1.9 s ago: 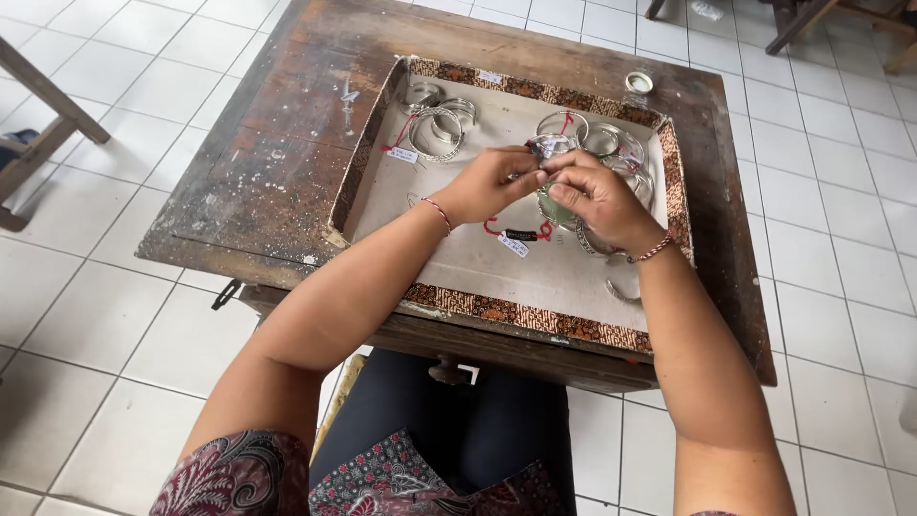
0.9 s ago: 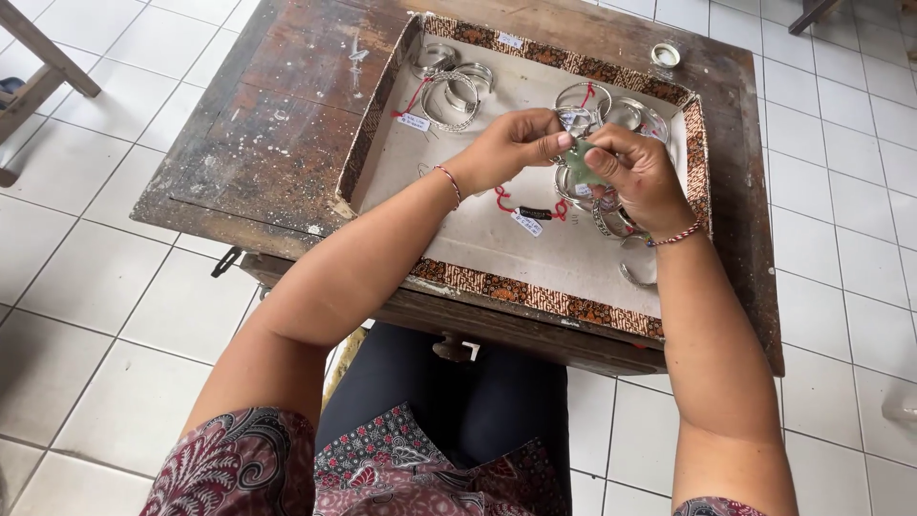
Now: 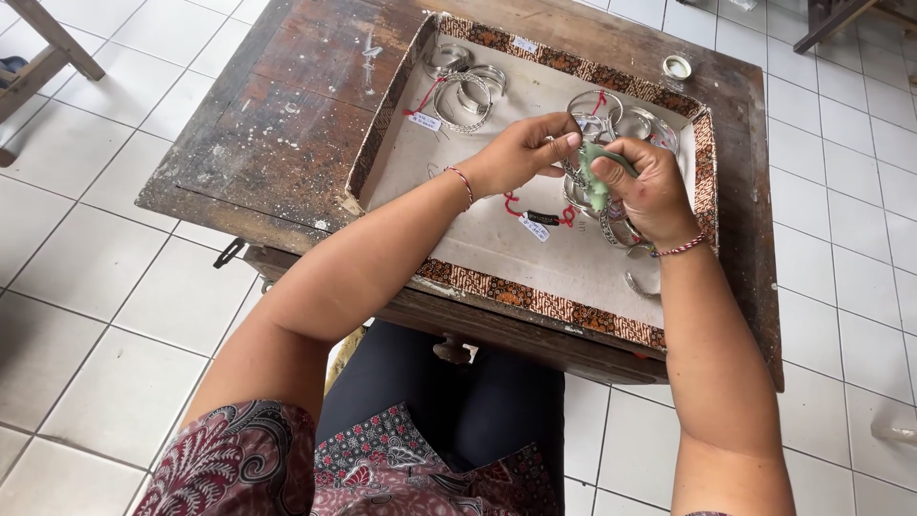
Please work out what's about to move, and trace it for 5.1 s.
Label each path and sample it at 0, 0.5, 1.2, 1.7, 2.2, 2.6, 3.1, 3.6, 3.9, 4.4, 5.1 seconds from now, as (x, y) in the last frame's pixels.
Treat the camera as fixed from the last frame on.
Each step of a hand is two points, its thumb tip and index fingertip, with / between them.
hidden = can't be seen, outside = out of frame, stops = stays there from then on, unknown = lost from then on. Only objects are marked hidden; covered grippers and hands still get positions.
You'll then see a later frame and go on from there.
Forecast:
left hand: (579, 136)/(582, 146) (579, 136)/(576, 147) (577, 143)/(570, 147) (580, 160)/(567, 170) (587, 155)/(564, 182) (586, 152)/(561, 180) (589, 160)/(564, 185) (593, 154)/(570, 185) (590, 155)/(570, 183) (593, 155)/(567, 185) (589, 142)/(569, 177)

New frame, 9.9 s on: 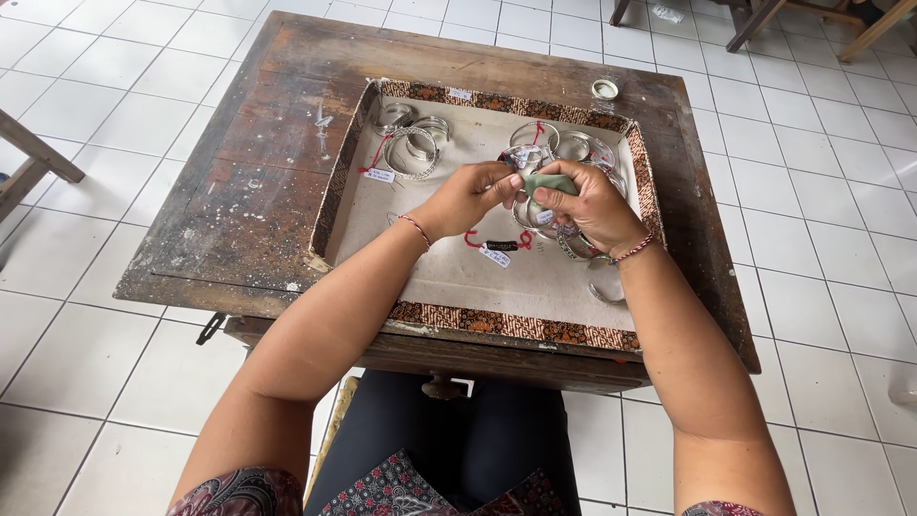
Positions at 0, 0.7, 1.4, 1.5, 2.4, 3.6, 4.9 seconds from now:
green polishing cloth: (549, 185) (550, 184) (558, 163) (556, 164) (569, 154) (553, 170) (530, 188)
left hand: (522, 177)/(509, 206) (523, 176)/(511, 209) (525, 184)/(506, 202) (522, 182)/(503, 200) (498, 152)/(487, 187) (499, 146)/(489, 193) (514, 172)/(521, 174)
right hand: (532, 190)/(532, 184) (535, 180)/(536, 187) (548, 165)/(555, 180) (545, 176)/(551, 173) (557, 164)/(561, 151) (583, 147)/(546, 162) (532, 187)/(532, 193)

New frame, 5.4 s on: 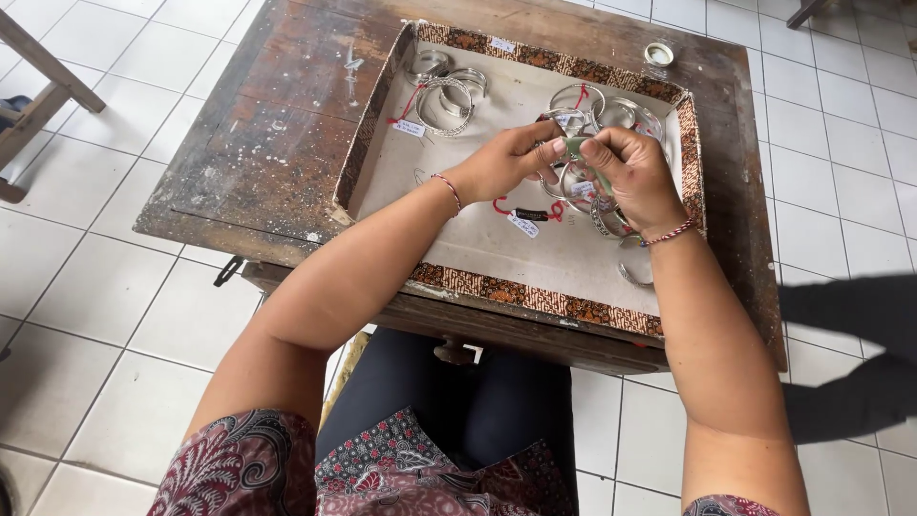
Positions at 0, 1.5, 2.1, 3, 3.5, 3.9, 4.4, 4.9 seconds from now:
green polishing cloth: (583, 152) (584, 154) (579, 147) (579, 145) (578, 144) (617, 128) (588, 158) (576, 161)
left hand: (565, 145)/(571, 148) (554, 122)/(563, 137) (561, 138)/(563, 146) (559, 137)/(564, 145) (561, 136)/(561, 147) (551, 125)/(567, 136) (553, 126)/(560, 139) (550, 123)/(563, 129)
right hand: (586, 140)/(585, 156) (573, 156)/(574, 145) (582, 149)/(584, 154) (581, 146)/(583, 156) (580, 148)/(583, 157) (630, 114)/(615, 127) (591, 137)/(583, 133) (578, 147)/(576, 170)

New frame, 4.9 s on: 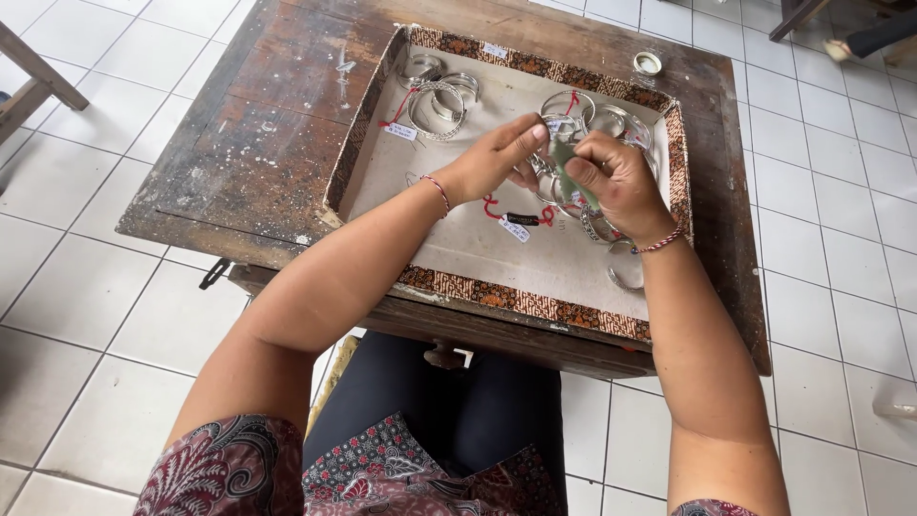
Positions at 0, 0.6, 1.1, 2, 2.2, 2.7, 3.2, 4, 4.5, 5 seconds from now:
left hand: (543, 128)/(554, 135) (542, 121)/(557, 151) (547, 126)/(554, 142) (554, 140)/(548, 155) (551, 138)/(543, 151) (559, 152)/(544, 162) (556, 143)/(541, 157) (558, 152)/(542, 162) (557, 144)/(541, 159) (544, 136)/(533, 150)
right hand: (570, 152)/(567, 175) (569, 157)/(572, 179) (566, 159)/(558, 163) (560, 165)/(555, 171) (559, 165)/(553, 161) (565, 159)/(563, 173) stops

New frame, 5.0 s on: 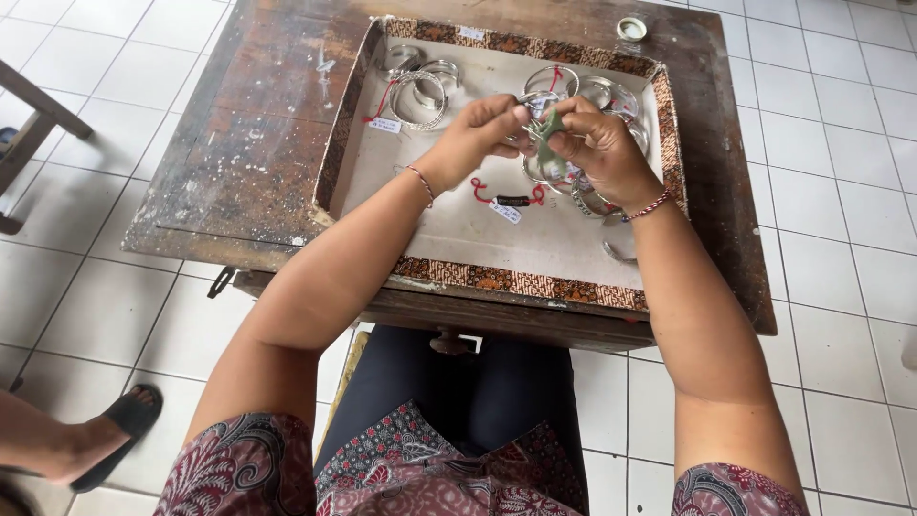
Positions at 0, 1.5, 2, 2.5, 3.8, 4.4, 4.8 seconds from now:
silver chain bracelet: (527, 130) (534, 125) (533, 126) (529, 119) (539, 115) (539, 115) (533, 123)
left hand: (525, 114)/(516, 129) (533, 113)/(524, 133) (533, 119)/(523, 134) (529, 123)/(511, 131) (526, 111)/(535, 112) (540, 112)/(546, 116) (538, 119)/(542, 123)
right hand: (550, 140)/(542, 146) (550, 132)/(548, 141) (548, 132)/(549, 140) (544, 131)/(549, 127) (555, 129)/(555, 133) (545, 130)/(549, 149) (541, 136)/(544, 143)

